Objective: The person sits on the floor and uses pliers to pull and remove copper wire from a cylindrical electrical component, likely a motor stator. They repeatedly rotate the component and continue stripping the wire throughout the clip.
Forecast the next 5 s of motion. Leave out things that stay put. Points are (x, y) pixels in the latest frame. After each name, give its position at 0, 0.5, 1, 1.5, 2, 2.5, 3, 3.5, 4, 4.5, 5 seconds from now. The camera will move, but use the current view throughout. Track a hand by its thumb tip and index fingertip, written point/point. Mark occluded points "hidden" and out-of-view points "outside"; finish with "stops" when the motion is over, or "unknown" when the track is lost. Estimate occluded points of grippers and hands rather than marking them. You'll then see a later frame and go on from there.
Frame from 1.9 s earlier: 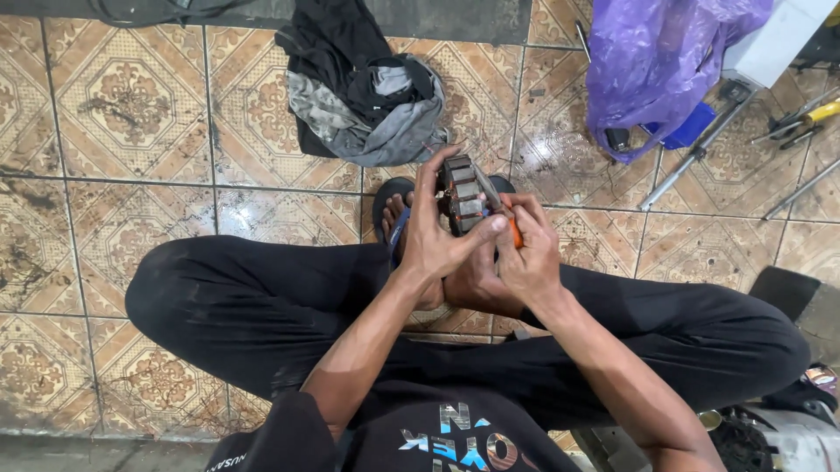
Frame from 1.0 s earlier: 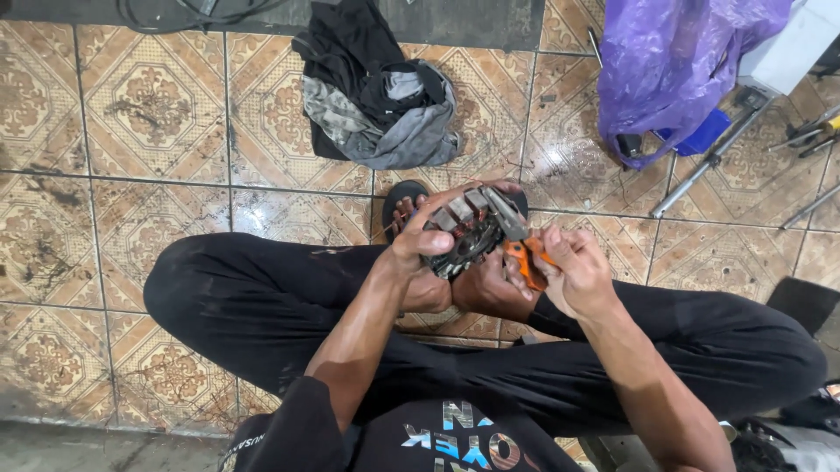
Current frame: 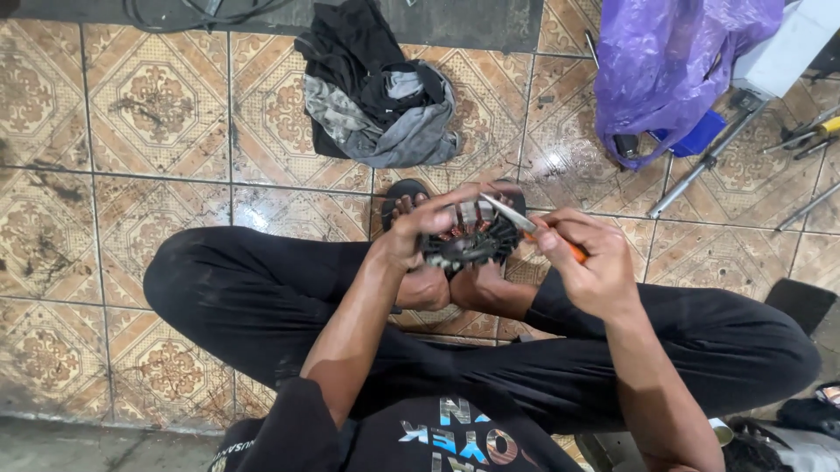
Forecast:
round motor stator with copper windings: (470, 236) (477, 191) (475, 188) (469, 194) (473, 200) (479, 206) (476, 203) (479, 206) (477, 209) (475, 211) (473, 231)
orange-handled needle-nose pliers: (537, 231) (529, 218) (518, 215) (519, 207) (522, 213) (532, 225) (527, 210) (534, 224) (542, 210) (533, 222) (534, 239)
left hand: (461, 227)/(514, 200) (471, 198)/(455, 136) (509, 211)/(451, 138) (496, 224)/(448, 148) (493, 242)/(456, 156) (498, 259)/(479, 160) (497, 238)/(466, 152) (499, 253)/(478, 160) (501, 255)/(482, 163) (501, 267)/(486, 168) (462, 284)/(509, 178)
right hand: (537, 231)/(543, 259) (542, 216)/(538, 263) (527, 212)/(524, 248) (511, 214)/(529, 227) (528, 214)/(530, 250) (548, 211)/(536, 245) (521, 221)/(537, 230) (550, 208)/(539, 242) (531, 221)/(544, 229) (542, 222)/(541, 255) (559, 225)/(545, 257)

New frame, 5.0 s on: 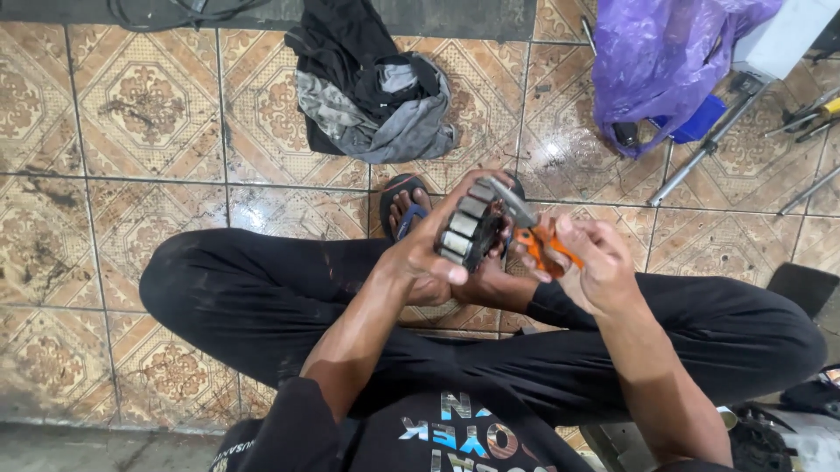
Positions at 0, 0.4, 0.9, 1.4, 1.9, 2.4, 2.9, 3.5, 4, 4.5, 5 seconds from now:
round motor stator with copper windings: (471, 226) (474, 220) (476, 231) (476, 239) (478, 231) (500, 219) (456, 168) (438, 154) (427, 169) (424, 180) (408, 190)
orange-handled needle-nose pliers: (533, 231) (532, 204) (535, 217) (552, 224) (555, 220) (570, 256) (512, 174) (491, 153) (487, 176) (479, 183) (492, 199)
left hand: (462, 279)/(506, 170) (476, 245)/(497, 197) (451, 235)/(514, 217) (444, 246)/(524, 221) (438, 193)/(513, 198) (433, 201)/(486, 166) (467, 212)/(420, 150) (463, 209)/(423, 66) (449, 192)/(419, 112) (435, 224)/(424, 115) (414, 240)/(424, 123)
right hand: (558, 216)/(545, 249) (531, 214)/(532, 221) (557, 212)/(551, 255) (580, 205)/(565, 240) (580, 213)/(567, 252) (607, 254)/(584, 284) (533, 167)/(518, 188) (509, 143)/(493, 164) (493, 167)/(491, 187) (500, 170)/(479, 174) (516, 190)/(502, 193)

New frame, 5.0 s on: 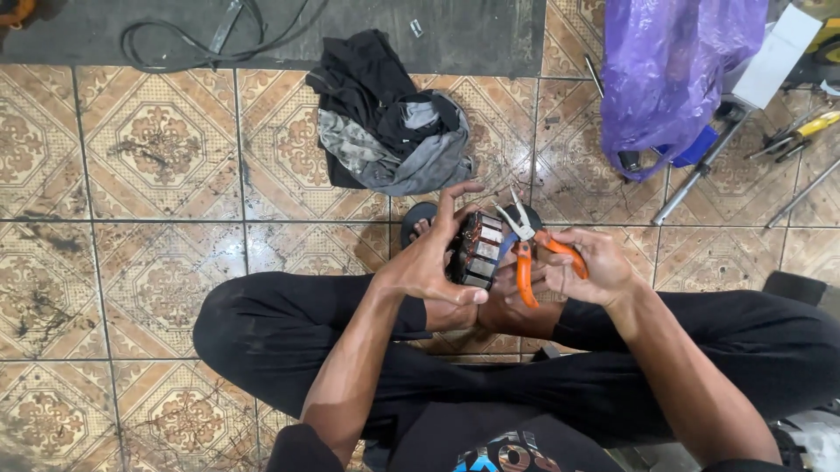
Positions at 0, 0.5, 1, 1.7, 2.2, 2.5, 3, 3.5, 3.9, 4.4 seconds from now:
round motor stator with copper windings: (475, 250) (496, 255) (482, 221) (486, 226) (496, 226) (505, 229) (516, 235) (533, 255) (529, 239) (519, 244)
orange-handled needle-nose pliers: (533, 244) (599, 197) (602, 198) (521, 232) (536, 230) (545, 239) (556, 244) (561, 254) (565, 241) (568, 241)
left hand: (489, 301)/(484, 184) (520, 301)/(502, 189) (518, 253)/(471, 192) (513, 259)/(463, 194) (526, 264)/(480, 191) (526, 266)/(495, 191) (535, 273)/(512, 189) (539, 299)/(537, 202) (551, 275)/(527, 191) (539, 278)/(529, 203)
right hand: (555, 235)/(543, 239) (617, 193)/(616, 229) (624, 198)/(605, 208) (521, 243)/(524, 247) (540, 238)/(545, 265) (562, 235)/(559, 265) (576, 236)/(559, 255) (581, 254)/(571, 273) (583, 253)/(568, 276) (574, 258)/(578, 265)

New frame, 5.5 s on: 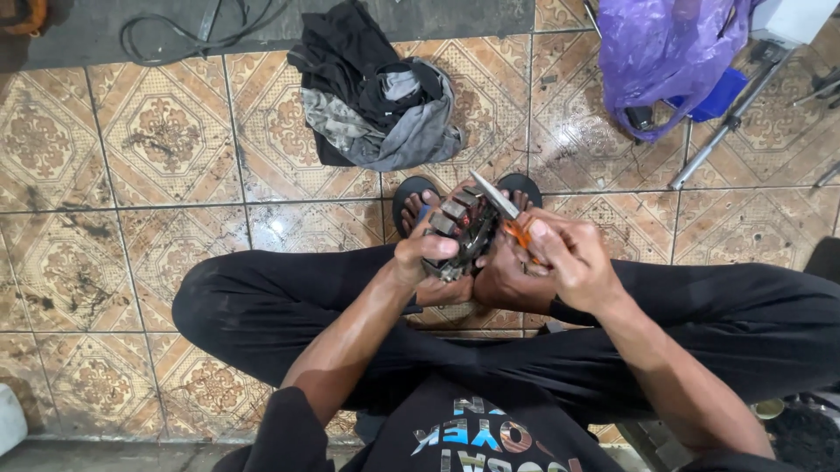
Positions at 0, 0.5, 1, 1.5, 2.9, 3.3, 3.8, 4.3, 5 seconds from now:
round motor stator with copper windings: (461, 232) (460, 238) (455, 242) (450, 244) (460, 244) (456, 229) (476, 219) (477, 216) (445, 200)
orange-handled needle-nose pliers: (516, 223) (526, 234) (532, 241) (538, 225) (554, 207) (570, 217) (551, 192) (542, 229) (503, 215)
left hand: (461, 254)/(488, 187) (441, 261)/(481, 204) (434, 275)/(500, 200) (434, 270)/(498, 197) (440, 238)/(469, 221) (423, 205)/(457, 204) (439, 200)/(451, 205) (432, 155)/(444, 175) (393, 170)/(428, 198)
right hand: (536, 226)/(544, 270) (554, 230)/(549, 275) (559, 244)/(558, 285) (564, 226)/(559, 252) (544, 240)/(557, 252) (565, 240)/(589, 256) (511, 227)/(534, 220) (504, 247)/(530, 254) (497, 224)/(500, 224)

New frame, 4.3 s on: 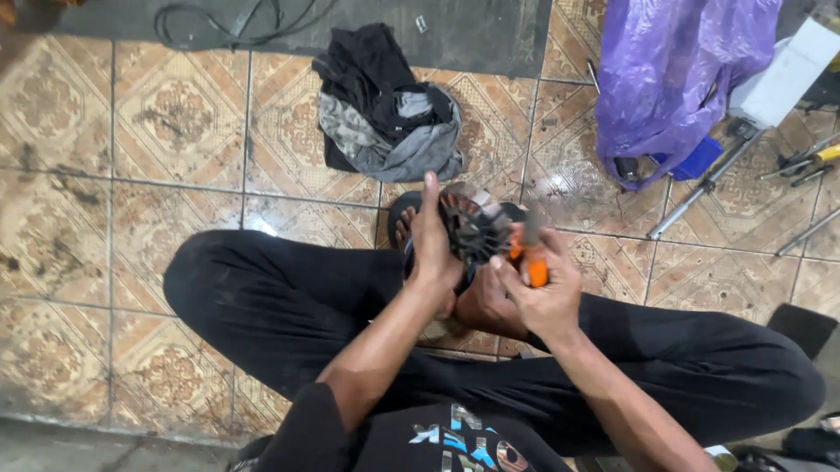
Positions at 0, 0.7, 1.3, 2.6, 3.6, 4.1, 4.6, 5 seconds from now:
round motor stator with copper windings: (472, 224) (443, 210) (443, 210) (446, 213) (433, 213) (437, 213) (443, 211) (445, 212)
orange-handled needle-nose pliers: (530, 245) (495, 230) (497, 231) (496, 232) (515, 229) (502, 227) stops
left hand: (441, 157)/(446, 185) (398, 174)/(426, 206) (401, 173)/(428, 202) (400, 177)/(431, 206) (394, 163)/(416, 193) (391, 170)/(427, 199) (401, 175)/(431, 204) (399, 180)/(428, 208)
right hand: (493, 257)/(516, 267) (489, 238)/(491, 239) (487, 239)/(489, 237) (487, 239)/(490, 241) (508, 239)/(501, 257) (494, 236)/(501, 244) stops

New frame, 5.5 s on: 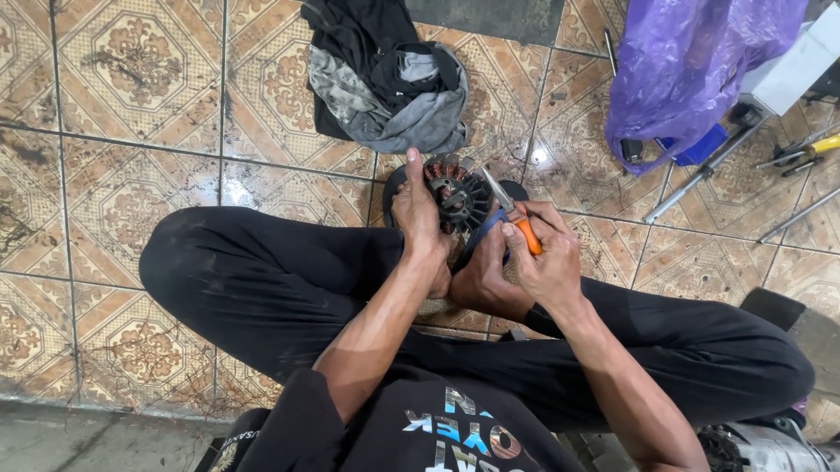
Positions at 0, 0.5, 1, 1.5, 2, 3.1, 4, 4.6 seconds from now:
round motor stator with copper windings: (457, 194) (453, 194) (465, 202) (474, 206) (478, 203) (480, 214) (475, 233) (491, 255)
orange-handled needle-nose pliers: (516, 215) (517, 215) (520, 218) (518, 228) (530, 217) (526, 237) (543, 230) (555, 226)
left hand: (410, 152)/(440, 185) (407, 147)/(438, 180) (427, 151)/(450, 182) (447, 143)/(448, 164) (445, 156)/(466, 185) (464, 151)/(471, 182) (479, 159)/(439, 167) (500, 185)/(526, 223)
right hand: (508, 223)/(511, 233) (510, 224)/(512, 229) (513, 226)/(517, 246) (536, 220)/(543, 267) (546, 214)/(540, 250) (551, 228)/(550, 268) (568, 232)/(552, 268) (521, 258)/(548, 260)

